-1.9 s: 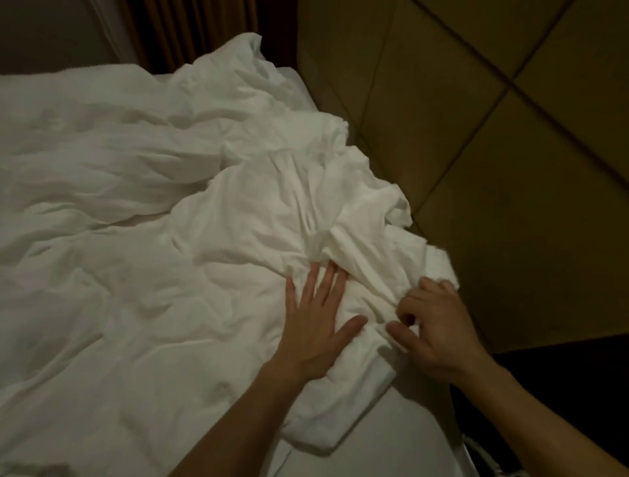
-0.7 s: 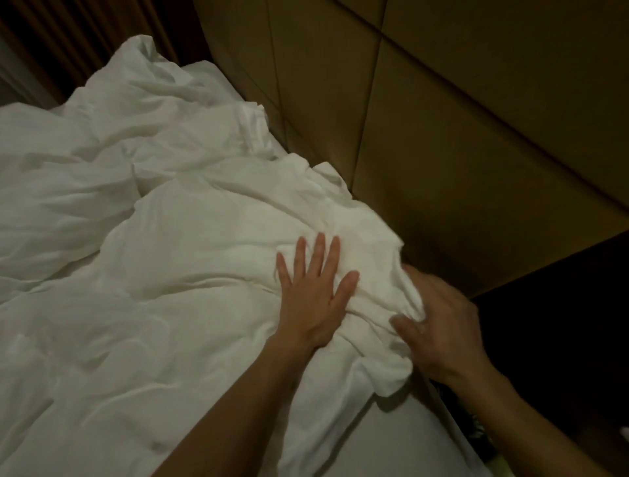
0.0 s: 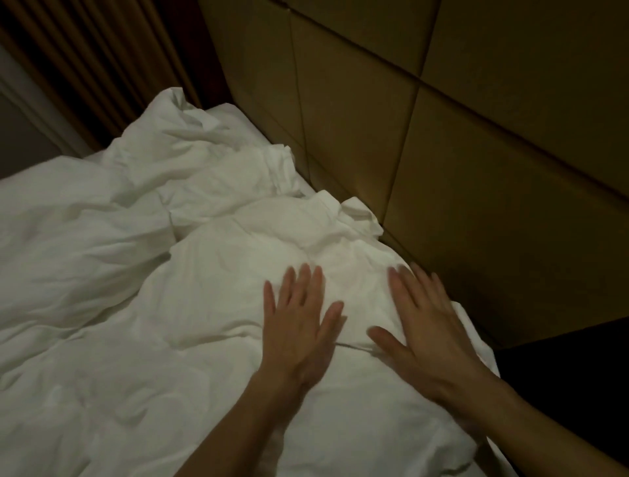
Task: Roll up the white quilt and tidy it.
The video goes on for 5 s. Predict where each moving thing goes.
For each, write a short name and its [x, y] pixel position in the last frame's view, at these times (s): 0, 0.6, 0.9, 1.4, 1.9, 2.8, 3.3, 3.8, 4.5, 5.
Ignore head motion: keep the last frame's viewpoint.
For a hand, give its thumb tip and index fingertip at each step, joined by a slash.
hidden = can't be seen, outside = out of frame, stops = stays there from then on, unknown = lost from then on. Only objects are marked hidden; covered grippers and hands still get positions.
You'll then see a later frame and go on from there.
white quilt: [167, 305] [113, 323] [106, 346] stops
left hand: [338, 301]/[314, 262] [276, 287]/[260, 254] [131, 364]/[129, 318] unknown
right hand: [375, 324]/[391, 264] [289, 308]/[318, 254] [186, 346]/[237, 283] unknown

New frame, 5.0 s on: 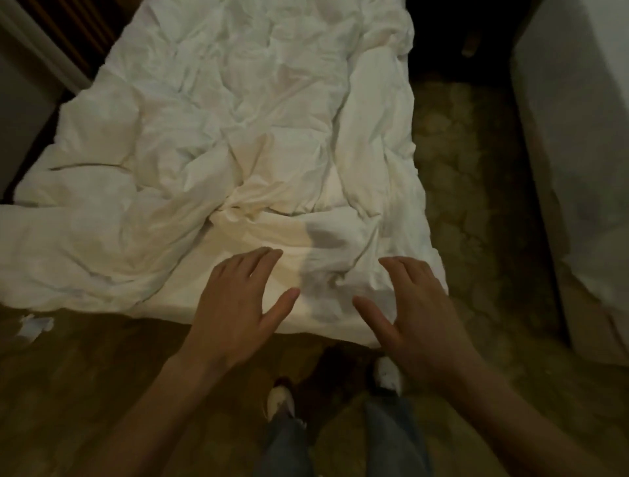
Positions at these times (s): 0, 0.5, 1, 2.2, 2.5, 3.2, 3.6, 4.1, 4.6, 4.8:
white quilt: [255, 108] [255, 108] [287, 215] [189, 196] [185, 182] [188, 179] [194, 186] [189, 204] [155, 194] [153, 195]
left hand: [297, 283]/[281, 252] [314, 275]/[307, 256] [318, 254]/[303, 263] [204, 249]/[200, 227] [185, 233]/[184, 208] [185, 218]/[188, 189] [190, 246]/[194, 222] [187, 269]/[182, 277] [126, 289]/[127, 271] [107, 285]/[109, 261]
right hand: [356, 294]/[373, 257] [319, 279]/[335, 264] [328, 264]/[339, 272] [195, 251]/[216, 234] [202, 229]/[228, 214] [200, 247]/[215, 262] [195, 253]/[209, 264] [198, 284]/[221, 291] [132, 304]/[159, 292] [99, 289]/[130, 267]

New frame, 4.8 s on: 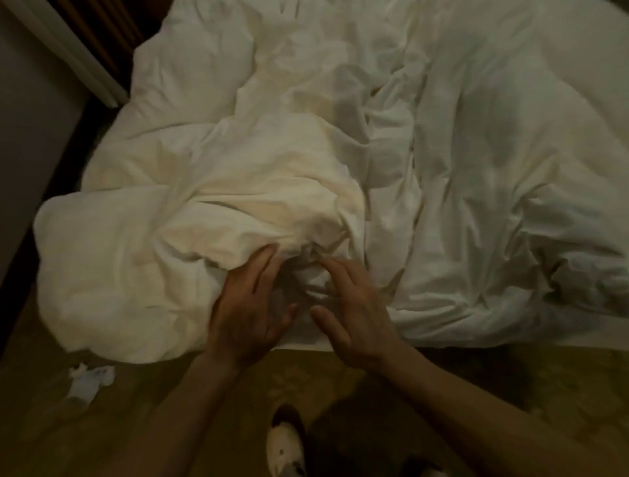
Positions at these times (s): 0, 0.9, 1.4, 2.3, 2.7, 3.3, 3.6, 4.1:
white quilt: [354, 128] [293, 143] [275, 169] [176, 197] [165, 194] [370, 104] stops
left hand: [298, 292]/[279, 254] [286, 236]/[278, 259] [246, 332]/[259, 340] [119, 279]/[119, 290] [104, 309]/[104, 322] outside/[7, 225] outside outside
right hand: [310, 296]/[322, 259] [274, 243]/[292, 268] [287, 346]/[307, 347] [161, 293]/[198, 307] [135, 323]/[169, 346] [7, 272]/[93, 241] outside outside

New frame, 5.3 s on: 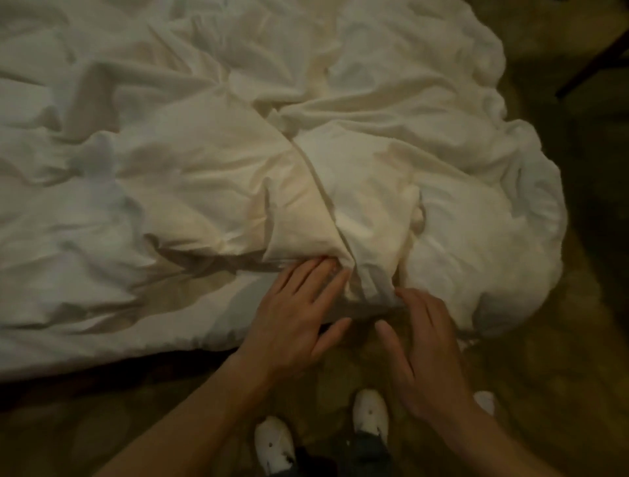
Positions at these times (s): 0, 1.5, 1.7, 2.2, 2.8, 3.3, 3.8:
white quilt: [236, 138] [228, 144] [173, 176] [96, 185] [114, 204] outside outside
left hand: [350, 305]/[342, 263] [291, 351]/[279, 337] [235, 357]/[229, 331] [118, 336]/[115, 290] [130, 300]/[121, 306] [32, 434]/[45, 376] outside
right hand: [384, 313]/[394, 285] [358, 350]/[355, 337] [286, 354]/[304, 327] [132, 359]/[195, 309] [150, 320]/[199, 316] [55, 426]/[133, 374] outside

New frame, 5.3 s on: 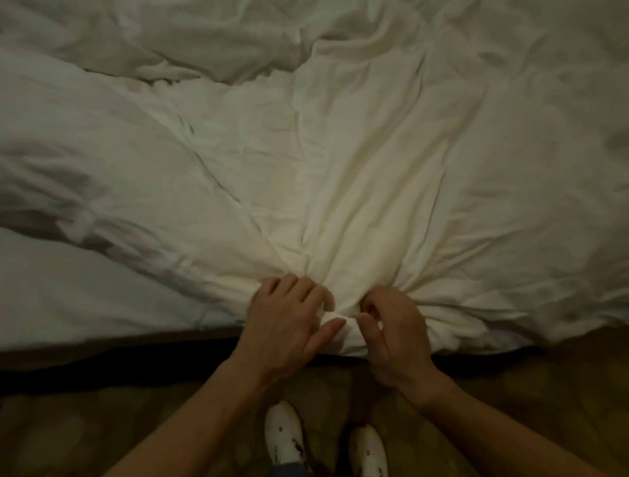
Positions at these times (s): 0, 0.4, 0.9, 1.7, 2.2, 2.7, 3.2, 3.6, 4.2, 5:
white quilt: [344, 148] [218, 123] [230, 118] [295, 134] [316, 139] [291, 161] [256, 150] [256, 150] [205, 152] outside
left hand: [339, 310]/[319, 303] [149, 293]/[145, 262] [166, 225]/[173, 186] [193, 222]/[195, 194] [192, 216]/[171, 235] [58, 339]/[95, 346] outside outside outside/[21, 212] outside
right hand: [365, 301]/[366, 315] [179, 303]/[201, 270] [165, 216]/[201, 191] [209, 237]/[260, 215] [229, 210]/[237, 239] [118, 318]/[166, 317] outside/[23, 298] outside outside/[32, 225] outside

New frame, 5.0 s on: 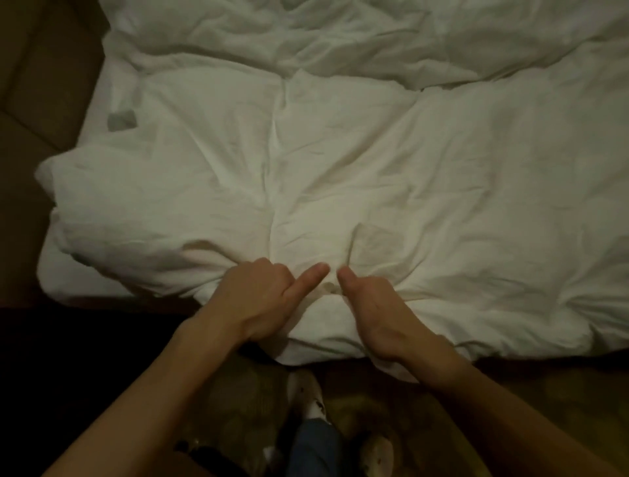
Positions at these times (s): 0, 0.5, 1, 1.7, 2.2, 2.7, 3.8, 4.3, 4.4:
white quilt: [393, 148] [347, 134] [253, 127] [196, 109] [226, 154] [229, 127] [295, 105] [348, 80] [348, 80]
left hand: [320, 268]/[288, 299] [144, 286]/[150, 259] [144, 231]/[105, 195] outside/[4, 161] [99, 240]/[88, 213] [114, 229]/[97, 189] [202, 176]/[195, 157] [216, 172]/[199, 142] [233, 147]/[208, 112]
right hand: [334, 280]/[329, 289] [228, 300]/[229, 269] [152, 231]/[170, 217] [80, 210]/[108, 191] [137, 231]/[161, 214] [146, 217]/[171, 189] [234, 161]/[257, 145] [289, 152]/[305, 126] [331, 124]/[343, 99]

